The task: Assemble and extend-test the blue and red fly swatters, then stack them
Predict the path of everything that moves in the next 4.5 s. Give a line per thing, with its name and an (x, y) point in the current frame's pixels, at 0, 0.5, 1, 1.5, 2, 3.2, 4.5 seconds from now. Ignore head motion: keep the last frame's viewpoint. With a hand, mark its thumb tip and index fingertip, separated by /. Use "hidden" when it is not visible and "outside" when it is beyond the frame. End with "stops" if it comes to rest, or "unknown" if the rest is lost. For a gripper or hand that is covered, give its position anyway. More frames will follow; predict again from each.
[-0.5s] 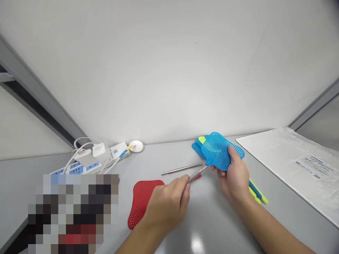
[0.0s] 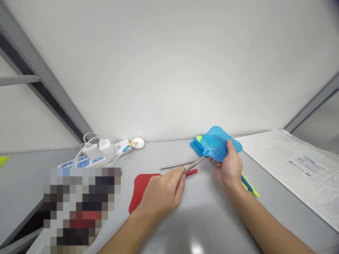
blue swatter head: (220, 143) (216, 144) (214, 138) (210, 138) (217, 137) (230, 134) outside
telescopic rod with blue grip: (184, 172) (183, 170) (181, 170) (187, 175) (188, 177) (189, 175) (192, 186)
left hand: (182, 178)/(185, 172) (181, 177)/(183, 174) (181, 175)/(183, 173) (188, 172)/(190, 183) (204, 154)/(204, 169) (178, 189)/(177, 205) (165, 191)/(158, 192)
right hand: (228, 139)/(221, 146) (224, 140)/(218, 146) (205, 143)/(207, 151) (200, 148)/(206, 162) (202, 148)/(205, 160) (179, 177)/(181, 184) (260, 182)/(243, 182)

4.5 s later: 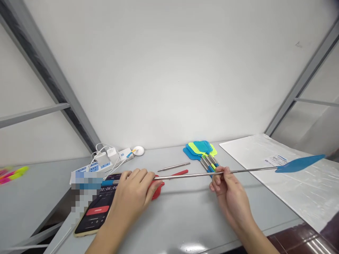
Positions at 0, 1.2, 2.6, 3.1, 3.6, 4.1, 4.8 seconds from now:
blue swatter head: (300, 164) hidden outside outside outside outside outside
telescopic rod with blue grip: (177, 176) outside outside outside outside outside outside
right hand: (221, 170)/(214, 172) outside (300, 215)/(284, 221) (240, 249)/(219, 250) (280, 228)/(255, 224) (309, 224)/(270, 204) outside/(239, 228)

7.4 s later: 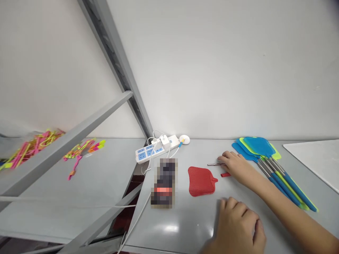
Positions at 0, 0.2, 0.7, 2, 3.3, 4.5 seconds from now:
silver telescopic rod: (220, 164) (221, 162) (302, 168) (335, 195) (260, 171) hidden
red handle grip: (226, 174) (226, 174) (235, 172) (238, 170) (240, 180) hidden
left hand: (260, 226)/(257, 228) (253, 221)/(253, 221) (239, 179)/(233, 171) (244, 172)/(255, 167) (252, 177)/(252, 179) (252, 177)/(250, 173)
right hand: (224, 163)/(220, 162) (223, 160)/(221, 162) (307, 170)/(309, 165) outside (260, 156)/(254, 161) (243, 162)/(251, 176)

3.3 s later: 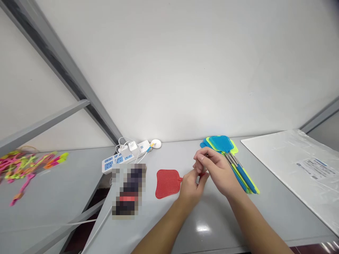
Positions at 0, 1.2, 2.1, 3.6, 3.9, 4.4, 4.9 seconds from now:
silver telescopic rod: (203, 168) hidden hidden (196, 178) (195, 178) (195, 178) (198, 182)
red handle grip: (200, 178) hidden hidden (216, 172) (215, 173) (216, 173) (220, 182)
left hand: (205, 174)/(206, 176) (209, 174)/(209, 170) (209, 175)/(210, 182) (174, 164)/(173, 171) (173, 164)/(172, 171) (172, 163)/(171, 171) (175, 163)/(175, 172)
right hand: (199, 155)/(196, 160) (194, 161)/(202, 173) (200, 161)/(202, 173) (189, 180)/(184, 180) (187, 179)/(182, 178) (188, 178)/(184, 180) (189, 181)/(187, 189)

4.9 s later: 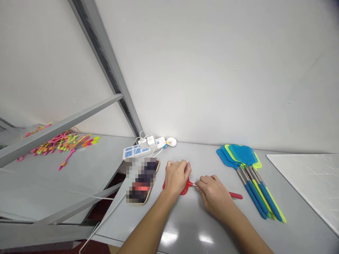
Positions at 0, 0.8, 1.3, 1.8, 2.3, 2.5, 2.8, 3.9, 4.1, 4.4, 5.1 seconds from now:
red swatter head: (179, 183) (188, 167) (181, 164) (187, 165) (188, 174) (175, 187) (127, 220) hidden hidden outside outside
silver telescopic rod: (209, 188) (213, 181) (206, 173) (215, 179) (220, 196) (208, 208) (197, 232) outside outside outside outside
red handle grip: (234, 195) (241, 197) (220, 178) (230, 186) (238, 208) (228, 223) outside hidden hidden hidden hidden
left hand: (188, 163)/(187, 172) (188, 164)/(188, 166) (182, 161)/(181, 160) (188, 165)/(188, 163) (184, 171)/(184, 165) (190, 192)/(198, 190) (153, 217)/(161, 210) outside outside (139, 248)/(150, 250) outside
right hand: (200, 185)/(198, 192) (206, 177)/(206, 187) (208, 178)/(207, 176) (226, 183)/(234, 195) (228, 204)/(229, 215) (220, 218)/(221, 227) (235, 248)/(235, 251) outside outside outside outside

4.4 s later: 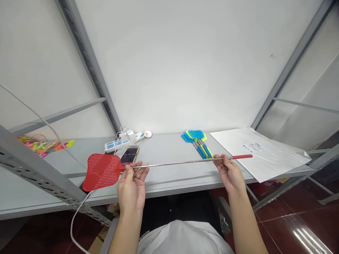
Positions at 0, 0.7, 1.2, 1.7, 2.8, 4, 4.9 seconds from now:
red swatter head: (103, 171) (111, 175) (95, 170) (96, 172) (137, 171) (93, 164) (71, 158)
silver telescopic rod: (180, 162) (188, 169) (178, 166) (185, 163) (240, 163) (186, 168) (175, 162)
red handle grip: (243, 157) (249, 164) (245, 164) (262, 158) outside (278, 170) (250, 165)
left hand: (129, 164)/(135, 165) (164, 168)/(168, 166) (148, 162)/(154, 164) (144, 163)/(150, 164) (154, 164)/(161, 163) (125, 164)/(130, 162) (149, 164)/(155, 160)
right hand: (225, 156)/(222, 156) (192, 164)/(184, 167) (199, 162)/(192, 164) (228, 157)/(225, 157) (215, 160)/(206, 162) (258, 157)/(255, 159) (235, 158)/(233, 164)

